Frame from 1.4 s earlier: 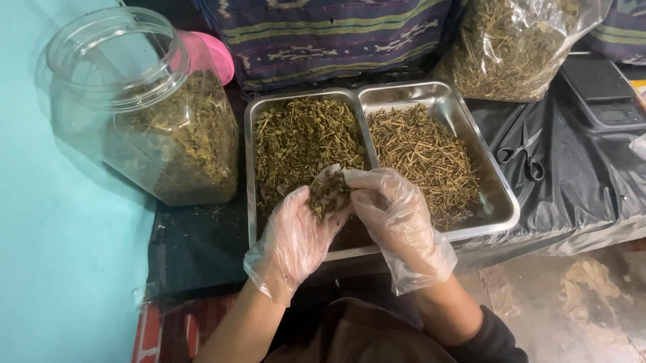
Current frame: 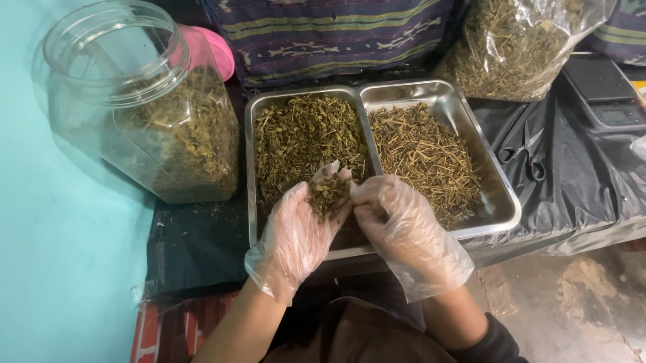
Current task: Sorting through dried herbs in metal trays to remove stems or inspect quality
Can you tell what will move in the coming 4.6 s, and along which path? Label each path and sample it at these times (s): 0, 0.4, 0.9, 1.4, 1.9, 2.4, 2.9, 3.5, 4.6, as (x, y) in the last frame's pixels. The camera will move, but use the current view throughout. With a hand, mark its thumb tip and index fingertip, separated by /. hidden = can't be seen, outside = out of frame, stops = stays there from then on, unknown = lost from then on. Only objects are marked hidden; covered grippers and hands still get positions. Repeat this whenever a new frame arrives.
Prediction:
handful of dried herb leaves: (328, 196) (324, 200) (295, 193) (124, 72) hidden hidden hidden hidden hidden
left hand: (309, 174)/(332, 168) (309, 177)/(333, 166) (285, 171)/(303, 167) (82, 14)/(122, 44) outside outside/(141, 1) (335, 169)/(340, 163) (311, 163)/(322, 140) (303, 166)/(308, 160)
right hand: (357, 215)/(349, 206) (345, 207)/(339, 201) (344, 219)/(344, 200) (340, 218)/(338, 200) (340, 219)/(338, 202) (342, 218)/(339, 202) (370, 192)/(369, 175) (359, 192)/(357, 172) (363, 176)/(354, 157)

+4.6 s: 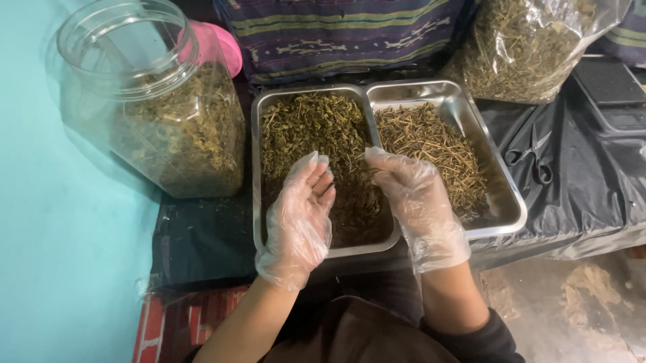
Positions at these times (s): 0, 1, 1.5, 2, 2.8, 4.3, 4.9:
handful of dried herb leaves: hidden (301, 194) (309, 195) (329, 197) stops
left hand: (311, 165)/(316, 159) (283, 175)/(295, 161) (293, 174)/(308, 157) (312, 175)/(338, 170) (320, 168)/(345, 177) (314, 177)/(337, 168) (319, 176)/(340, 169)
right hand: (370, 176)/(362, 157) (334, 224)/(345, 175) (345, 197)/(333, 172) (363, 189)/(340, 148) (349, 175)/(336, 157) (358, 183)/(352, 171) (345, 173)/(337, 169)

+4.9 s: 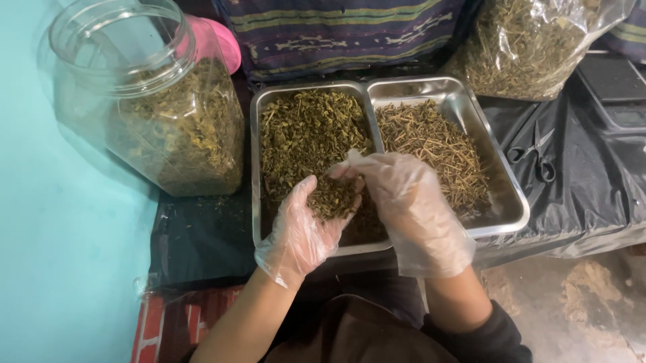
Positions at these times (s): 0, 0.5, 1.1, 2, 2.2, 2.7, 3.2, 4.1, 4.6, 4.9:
right hand: (345, 172)/(337, 168) (370, 178)/(367, 172) (344, 211)/(334, 201) (335, 206)/(335, 194) (343, 209)/(339, 193) (412, 166)/(413, 156) (354, 210)/(346, 197) (364, 181)/(363, 176) (367, 184)/(364, 177) (383, 179)/(385, 169)

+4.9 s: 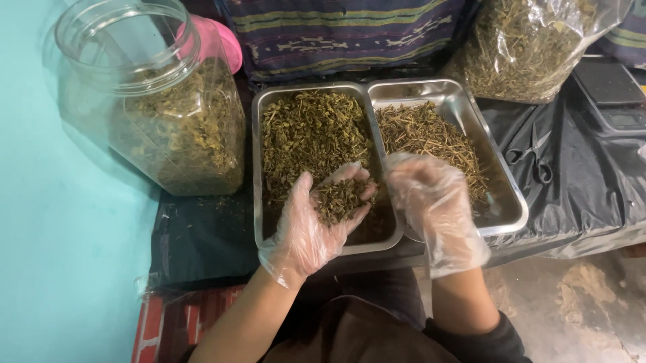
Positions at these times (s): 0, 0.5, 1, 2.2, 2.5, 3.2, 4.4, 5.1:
left hand: (313, 170)/(354, 167) (330, 177)/(347, 179) (315, 170)/(344, 175) (323, 173)/(353, 171) (324, 175)/(353, 171) (321, 171)/(345, 168) stops
right hand: (385, 180)/(387, 170) (341, 206)/(340, 193) (346, 180)/(343, 168) (372, 194)/(368, 183) (378, 185)/(377, 173) (354, 198)/(348, 180) (341, 218)/(338, 200) (377, 179)/(358, 163)

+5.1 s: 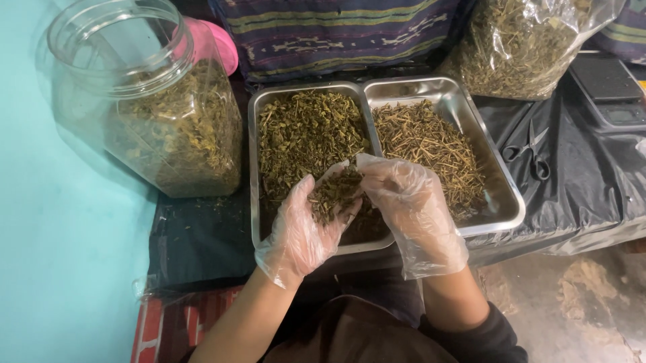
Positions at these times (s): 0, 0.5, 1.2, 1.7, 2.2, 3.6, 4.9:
handful of dried herb leaves: (334, 196) (335, 195) (321, 203) (333, 196) (333, 196) (318, 210) (322, 207)
left hand: (317, 169)/(339, 167) (316, 172)/(339, 167) (311, 169)/(339, 165) (316, 173)/(340, 167) (316, 170)/(341, 170) (311, 168)/(333, 178) (312, 165)/(344, 168)
right hand: (373, 178)/(354, 162) (376, 193)/(374, 190) (330, 212)/(327, 196) (415, 145)/(412, 137) (360, 194)/(355, 186) (314, 213)/(313, 198) (334, 222)/(332, 207)

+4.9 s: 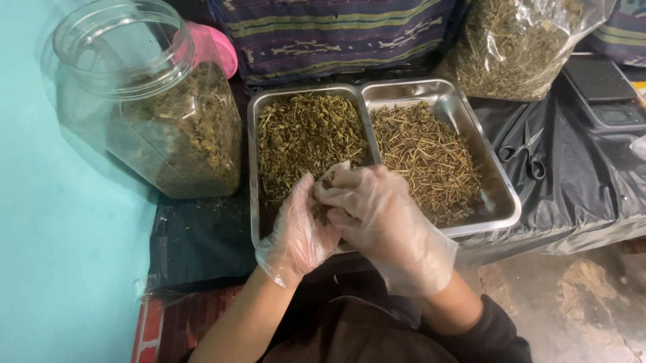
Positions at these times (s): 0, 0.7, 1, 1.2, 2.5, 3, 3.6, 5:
handful of dried herb leaves: (322, 207) (335, 197) (335, 194) (335, 194) (331, 195) (325, 197) (332, 196) (331, 200)
right hand: (334, 222)/(332, 207) (350, 182)/(353, 175) (395, 163)/(398, 155) (372, 186)/(382, 164) (357, 228)/(350, 222) (334, 211)/(340, 193) (344, 182)/(344, 169) (347, 189)/(345, 182)

